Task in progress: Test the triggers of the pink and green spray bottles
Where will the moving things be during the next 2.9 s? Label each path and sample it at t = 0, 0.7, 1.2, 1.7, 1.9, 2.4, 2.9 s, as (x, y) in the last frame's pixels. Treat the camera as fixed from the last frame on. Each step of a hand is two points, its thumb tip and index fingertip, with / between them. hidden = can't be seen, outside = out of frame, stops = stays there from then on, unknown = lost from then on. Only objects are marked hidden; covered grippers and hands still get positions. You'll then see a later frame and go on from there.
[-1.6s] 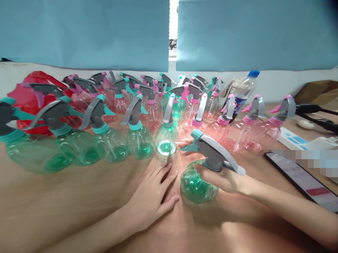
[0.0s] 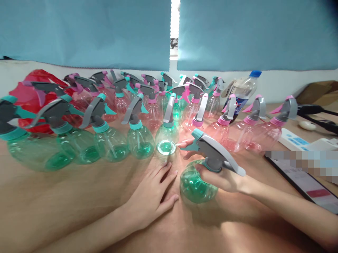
right hand: (197, 169)/(180, 145) (200, 170)/(196, 170) (201, 169)/(181, 155) unknown

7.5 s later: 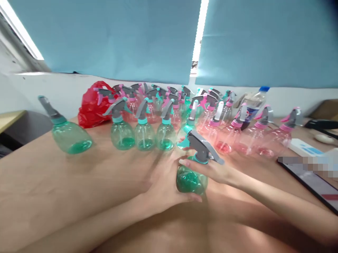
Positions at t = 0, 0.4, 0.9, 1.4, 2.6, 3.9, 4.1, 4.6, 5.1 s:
green spray bottle: (193, 167) (214, 157) (216, 154) stops
left hand: (204, 204)/(194, 153) (209, 197)/(203, 150) (199, 192)/(197, 158) (196, 187)/(195, 164) (195, 185)/(197, 163) stops
right hand: (183, 161)/(179, 148) (211, 152)/(206, 147) (217, 150)/(223, 146) (214, 150)/(203, 142) (213, 152)/(200, 134) (214, 152)/(201, 136) (212, 151)/(199, 132) (211, 151)/(198, 130) (212, 152)/(206, 148)

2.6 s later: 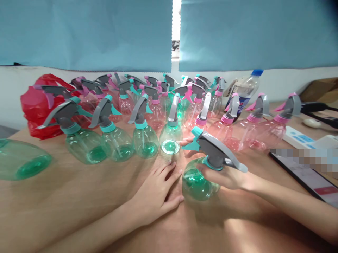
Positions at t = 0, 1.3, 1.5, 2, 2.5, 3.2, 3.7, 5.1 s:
right hand: (200, 165)/(182, 145) (201, 167)/(182, 149) (199, 165)/(180, 143) (197, 166)/(178, 141) (199, 166)/(190, 164) (204, 168)/(191, 165) (203, 169)/(199, 164) (200, 167)/(180, 145)

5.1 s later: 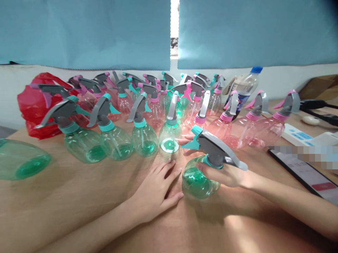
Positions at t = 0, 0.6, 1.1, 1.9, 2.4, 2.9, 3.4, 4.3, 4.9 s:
right hand: (199, 164)/(179, 143) (198, 165)/(178, 143) (202, 167)/(198, 164) (198, 165)/(178, 139) (197, 163)/(176, 144) (198, 164)/(176, 140) (198, 164)/(179, 138) (200, 167)/(183, 154) (198, 163)/(184, 154)

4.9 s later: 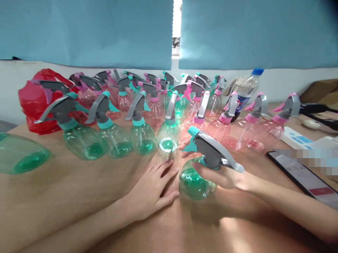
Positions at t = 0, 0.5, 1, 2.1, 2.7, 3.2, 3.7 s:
green spray bottle: (199, 170) (199, 171) (141, 188) (42, 158) (45, 154) (46, 147) (46, 147)
green spray bottle: (81, 136) (81, 136) (81, 136) (81, 136) (83, 146) (74, 157) (94, 186)
left hand: (177, 195)/(181, 171) (177, 196)/(179, 168) (153, 210)/(142, 172) (48, 166)/(25, 151) (46, 159)/(29, 146) (38, 161)/(20, 145) unknown
right hand: (193, 163)/(180, 154) (190, 163)/(189, 170) (116, 181)/(119, 170) (65, 157)/(85, 128) (61, 149)/(85, 129) (52, 163)/(74, 143) (83, 204)/(105, 179)

